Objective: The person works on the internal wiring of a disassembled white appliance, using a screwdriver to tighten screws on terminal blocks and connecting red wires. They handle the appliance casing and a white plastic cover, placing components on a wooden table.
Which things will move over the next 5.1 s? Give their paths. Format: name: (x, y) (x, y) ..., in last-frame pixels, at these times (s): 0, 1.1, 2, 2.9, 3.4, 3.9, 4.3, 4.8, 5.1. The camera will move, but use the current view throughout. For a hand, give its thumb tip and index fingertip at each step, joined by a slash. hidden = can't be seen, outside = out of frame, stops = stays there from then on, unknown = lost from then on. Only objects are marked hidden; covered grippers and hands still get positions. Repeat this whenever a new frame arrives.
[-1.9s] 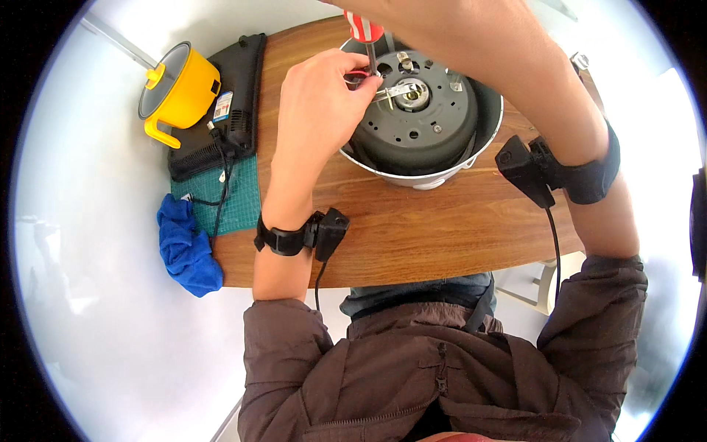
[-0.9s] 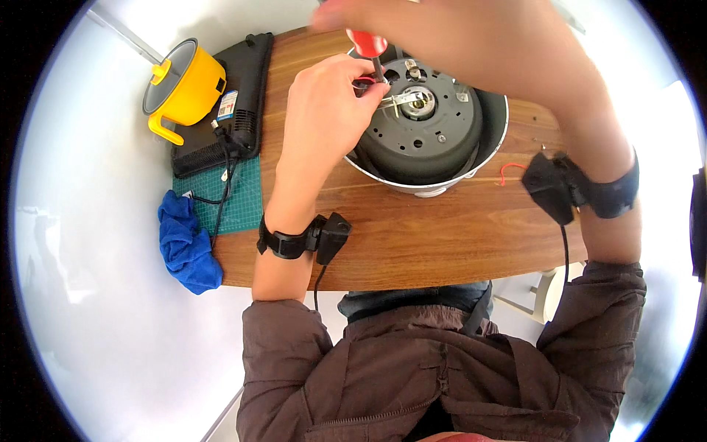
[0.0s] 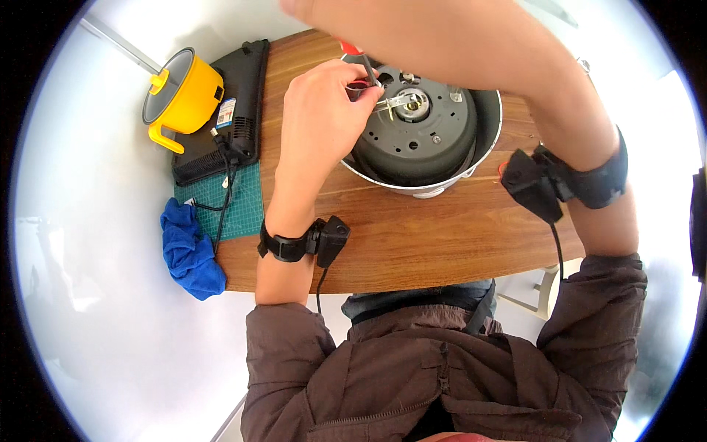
screwdriver with stars-and-stripes handle: (355, 50) (381, 23) (603, 180) (573, 177) (529, 162) (598, 161) (502, 128) (440, 130) (439, 129)
red wire with looped ends: (503, 168) (503, 168) (503, 168) (503, 168) (518, 151) (453, 94) (388, 100) (349, 114) (349, 113)
left hand: (374, 90)/(365, 80) (370, 84)/(364, 67) (321, 94)/(324, 88) (332, 76)/(328, 70) (357, 72)/(354, 66) (342, 66)/(342, 54) (333, 99)/(333, 93) (318, 103)/(314, 98) (326, 108)/(323, 102)
right hand: outside (361, 18)/outside (625, 155)/(629, 127) (560, 171)/(563, 162) (531, 163)/(533, 159) (565, 140)/(570, 130) (479, 111)/(473, 101) (435, 118)/(422, 108) (431, 120)/(420, 109)

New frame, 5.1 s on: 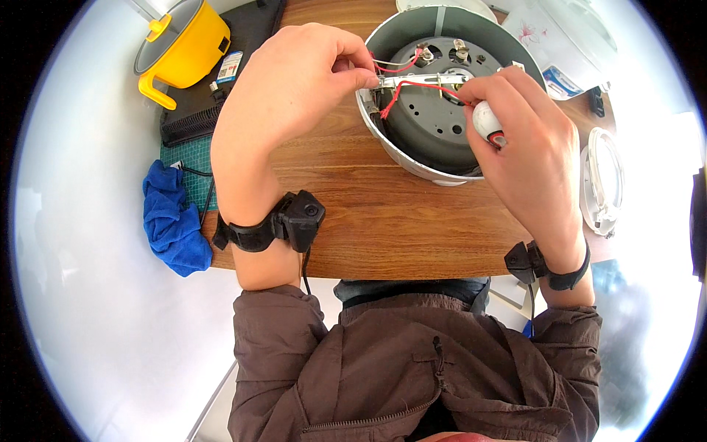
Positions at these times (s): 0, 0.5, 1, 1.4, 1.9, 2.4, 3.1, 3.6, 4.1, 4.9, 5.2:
screwdriver with stars-and-stripes handle: (490, 125) (554, 116) (571, 130) (577, 126) (557, 108) (528, 100) (540, 102) (628, 142) (621, 122) (632, 133) (634, 135)
red wire with looped ends: (420, 85) (443, 73) (446, 50) (461, 55) (448, 76) (468, 36) (470, 13) (450, 50) (433, 55) (425, 46) (364, 11)
left hand: (359, 74)/(355, 67) (418, 80)/(416, 72) (408, 57)/(403, 56) (414, 51)/(420, 45) (444, 55)/(470, 50) (461, 51)/(488, 36) (478, 24)/outside (430, 47)/(434, 32) (422, 61)/(428, 52) (420, 49)/(423, 41) (376, 10)/(365, 5)
right hand: (481, 113)/(476, 98) (502, 108)/(504, 78) (535, 99)/(534, 79) (533, 104)/(534, 88) (498, 100)/(499, 84) (462, 97)/(473, 86) (487, 75)/(496, 54) (643, 89)/(640, 63) (648, 95)/(638, 69) (646, 105)/(644, 86) (641, 108)/(641, 90)

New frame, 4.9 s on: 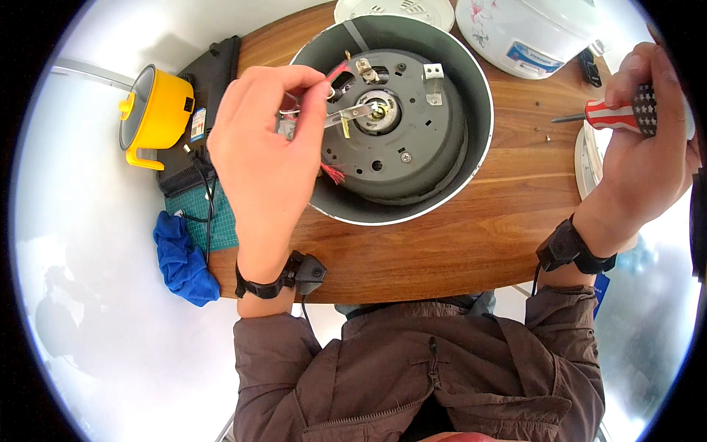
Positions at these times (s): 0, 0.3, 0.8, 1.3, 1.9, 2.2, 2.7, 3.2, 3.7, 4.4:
screwdriver with stars-and-stripes handle: (622, 114) (625, 116) (551, 177) (583, 151) (613, 123) (625, 111) (629, 97) (645, 106) (658, 141) (560, 125)
red wire with looped ends: (330, 80) (254, 72) (362, 160) (332, 175) (334, 128) (292, 71) (331, 83) (350, 86) (336, 83) (338, 84)
left hand: (317, 90)/(313, 83) (250, 78)/(240, 77) (358, 157)/(336, 142) (333, 158)/(313, 153) (308, 119)/(305, 114) (284, 78)/(275, 74) (320, 90)/(319, 84) (330, 99)/(340, 85) (310, 102)/(326, 83) (307, 100)/(324, 82)
right hand: (637, 70)/(628, 40) (630, 75)/(625, 48) (481, 133)/(474, 110) (438, 184)/(457, 163) (476, 106)/(483, 91) (570, 44)/(573, 24) (583, 38)/(584, 19) (606, 51)/(611, 32) unknown

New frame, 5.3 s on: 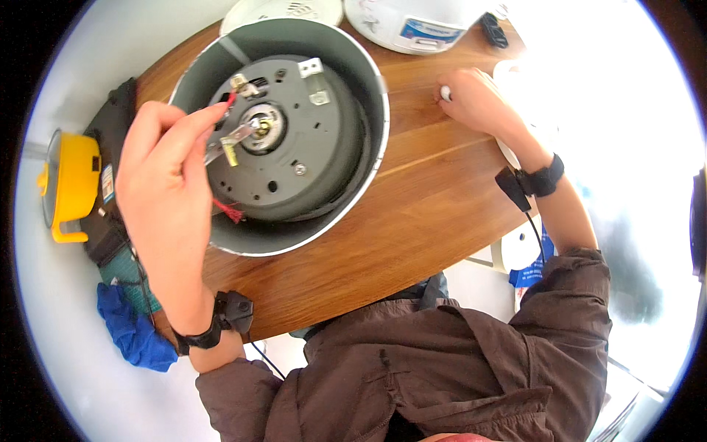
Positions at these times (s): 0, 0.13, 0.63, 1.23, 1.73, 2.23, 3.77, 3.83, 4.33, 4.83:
screwdriver with stars-and-stripes handle: (446, 94) (448, 93) (449, 72) outside (288, 21) (287, 31) (254, 32) (259, 37) outside outside
red wire with looped ends: (226, 106) (231, 100) (236, 99) (240, 96) (248, 92) (249, 91) (260, 202) (261, 203) (265, 203) (256, 206)
small metal screw: hidden hidden hidden (283, 33) (241, 72) (242, 82) (256, 89) (260, 87) (216, 93) (122, 121)
left hand: (205, 130)/(214, 109) (210, 130)/(217, 108) (212, 125)/(219, 102) (217, 125)/(231, 104) (229, 120)/(242, 97) (229, 120)/(242, 97) (238, 104)/(251, 75) (240, 104)/(253, 75) (236, 116)/(256, 76) (236, 122)/(256, 83)
right hand: (448, 97)/(445, 93) (453, 97)/(448, 94) (442, 75)/(443, 73) (320, 21)/(317, 13) (273, 49)/(269, 43) (278, 58)/(267, 48) (278, 64)/(266, 51) (287, 68)/(272, 54) outside unknown

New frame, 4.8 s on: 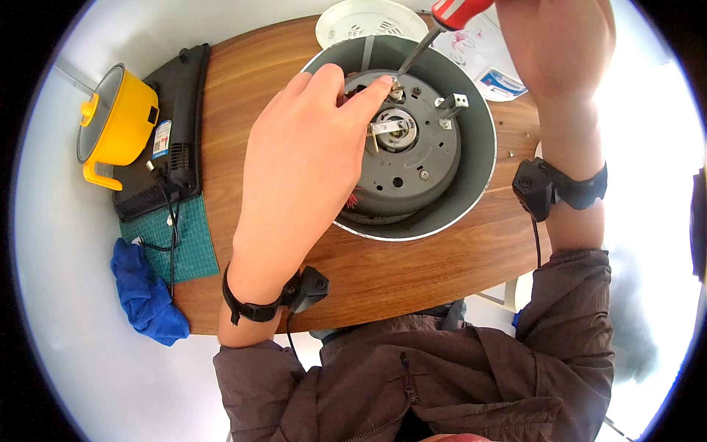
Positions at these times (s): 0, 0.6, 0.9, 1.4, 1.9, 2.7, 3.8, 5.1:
screwdriver with stars-and-stripes handle: (457, 11) (442, 14) (419, 16) (439, 12) (466, 28) (475, 25) (458, 16) (464, 17)

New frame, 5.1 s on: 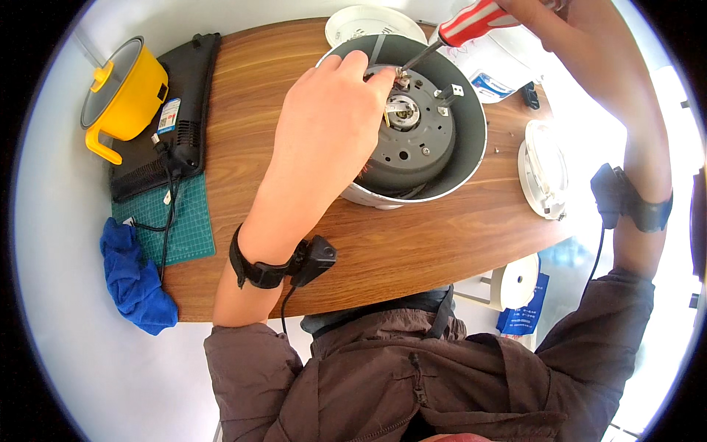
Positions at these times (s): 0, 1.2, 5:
screwdriver with stars-and-stripes handle: (475, 21) (565, 35) hidden
red wire with looped ends: (365, 169) (357, 109) (357, 109)
left hand: (367, 95)/(388, 76) (388, 59)/(391, 54) (378, 56)/(367, 60)
right hand: outside (586, 59)/(572, 37) unknown

